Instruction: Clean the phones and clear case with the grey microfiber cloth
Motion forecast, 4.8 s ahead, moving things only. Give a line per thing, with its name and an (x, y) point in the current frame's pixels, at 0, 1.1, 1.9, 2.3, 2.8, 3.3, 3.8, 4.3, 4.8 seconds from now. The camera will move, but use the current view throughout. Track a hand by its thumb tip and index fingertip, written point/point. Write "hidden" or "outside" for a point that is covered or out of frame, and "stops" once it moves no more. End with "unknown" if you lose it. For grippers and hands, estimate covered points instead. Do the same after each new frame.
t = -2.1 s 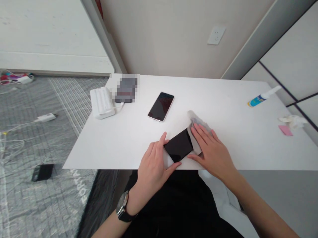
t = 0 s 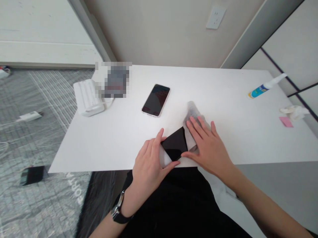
white-backed smartphone: (179, 141) (181, 143) (180, 132) (181, 132) (175, 130) (180, 135) (184, 137) (183, 136) (187, 137)
grey microfiber cloth: (195, 126) (197, 136) (177, 136) (167, 146) (174, 134) (192, 123) (174, 138) (206, 126) (171, 148)
left hand: (178, 160)/(163, 129) (172, 159)/(172, 146) (165, 152)/(166, 151) (163, 152)/(165, 151) (167, 150)/(160, 131) (174, 155)/(166, 134) (176, 156)/(167, 136) (177, 157)/(168, 135) (174, 156)/(163, 130)
right hand: (174, 163)/(182, 126) (178, 179)/(190, 136) (171, 173)/(175, 135) (170, 181)/(166, 143) (173, 182)/(169, 141) (175, 158)/(181, 124) (178, 177)/(175, 136) (188, 160)/(196, 129) (179, 191)/(168, 148)

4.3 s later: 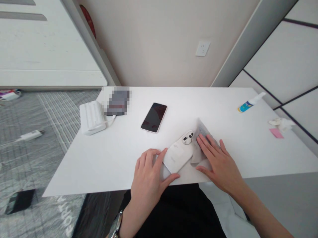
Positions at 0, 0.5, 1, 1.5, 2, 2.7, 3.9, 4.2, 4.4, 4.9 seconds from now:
white-backed smartphone: (181, 151) (185, 153) (178, 159) (182, 162) (179, 154) (173, 153) (176, 153) (173, 155) (173, 156) (175, 150)
grey microfiber cloth: (202, 141) (170, 164) (207, 151) (175, 172) (189, 148) (180, 145) (166, 167) (159, 177) (178, 144) (164, 170)
left hand: (176, 173)/(167, 151) (173, 172)/(161, 146) (170, 179)/(169, 161) (166, 181)/(170, 167) (166, 174)/(168, 162) (163, 170)/(164, 162) (158, 173)/(163, 171) (158, 173)/(161, 177) (160, 169)/(164, 161) (159, 169)/(162, 166)
right hand: (188, 177)/(193, 144) (179, 213)/(167, 165) (190, 186)/(198, 150) (172, 221)/(170, 173) (172, 179)/(178, 144) (180, 160)/(176, 140) (159, 174)/(166, 159) (151, 176)/(159, 162) (169, 146)/(172, 150) (162, 177)/(167, 153)

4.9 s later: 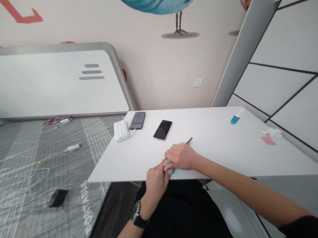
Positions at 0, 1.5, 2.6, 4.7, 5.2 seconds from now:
grey microfiber cloth: (170, 164) (168, 160) (169, 144) (180, 141) (177, 141)
left hand: (167, 165)/(169, 165) (168, 164)/(168, 170) (176, 147)/(176, 140) unknown
right hand: (169, 165)/(173, 154) (167, 150)/(165, 150) (172, 138)/(162, 134) (165, 144)/(164, 143) (175, 134)/(166, 128)

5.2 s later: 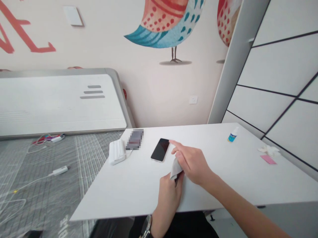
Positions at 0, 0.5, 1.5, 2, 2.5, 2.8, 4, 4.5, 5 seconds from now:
white-backed smartphone: (181, 171) hidden hidden hidden hidden (174, 170) (189, 224) (207, 226) (191, 230)
grey microfiber cloth: (177, 167) (179, 180) (175, 176) (172, 179) (176, 177) (178, 167) (197, 177) (183, 184) (195, 182)
right hand: (175, 159)/(165, 152) (169, 167)/(165, 164) (163, 169)/(171, 172) (167, 161)/(171, 169) (172, 160)/(171, 167) (183, 161)/(175, 153) (203, 164)/(183, 162) (196, 168)/(182, 167) (194, 173)/(179, 171)

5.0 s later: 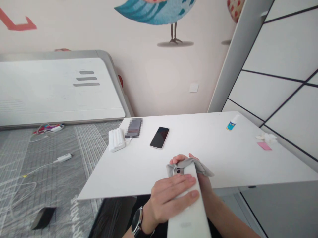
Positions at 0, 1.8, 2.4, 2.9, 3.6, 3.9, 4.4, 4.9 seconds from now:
white-backed smartphone: (186, 205) (176, 157) (174, 169) (173, 166) (172, 161) (167, 161) (167, 164) (158, 158)
grey microfiber cloth: (191, 166) (182, 165) (180, 159) (181, 150) (181, 162) (161, 169) (167, 166) (179, 181)
left hand: (193, 197)/(201, 193) (160, 172)/(171, 161) (153, 165)/(168, 158) (150, 164)/(166, 158) (180, 177)/(170, 154) (154, 167)/(172, 159) (156, 164)/(174, 156) (156, 158)/(166, 152)
right hand: (190, 157)/(176, 157) (185, 158)/(186, 145) (172, 168)/(167, 146) (171, 160)/(171, 139) (181, 163)/(174, 146) (157, 201)/(155, 164) (154, 197)/(163, 155) (183, 183)/(175, 175)

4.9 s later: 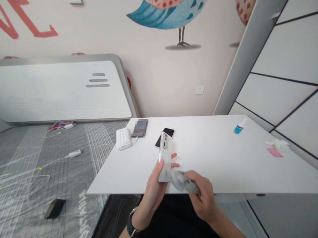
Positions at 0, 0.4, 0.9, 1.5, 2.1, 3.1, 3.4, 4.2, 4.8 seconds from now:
white-backed smartphone: (165, 157) (183, 157) (179, 140) (175, 141) (176, 133) stops
grey microfiber cloth: (184, 182) (194, 159) (187, 136) (179, 137) (184, 132) (169, 148) (176, 143) (177, 145) (200, 144)
left hand: (162, 158)/(172, 153) (192, 181)/(185, 151) (173, 154)/(173, 137) (175, 154)/(172, 139) (174, 151)/(174, 136) (169, 137)/(163, 146) (172, 142)/(170, 139) (165, 136)/(169, 136) (191, 152)/(193, 150)
right hand: (188, 184)/(181, 176) (187, 152)/(189, 156) (180, 135)/(181, 133) (179, 136)/(179, 130) (182, 128)/(182, 128) (173, 145)/(174, 143) (184, 134)/(183, 137) (187, 134)/(184, 134) (221, 149)/(213, 150)

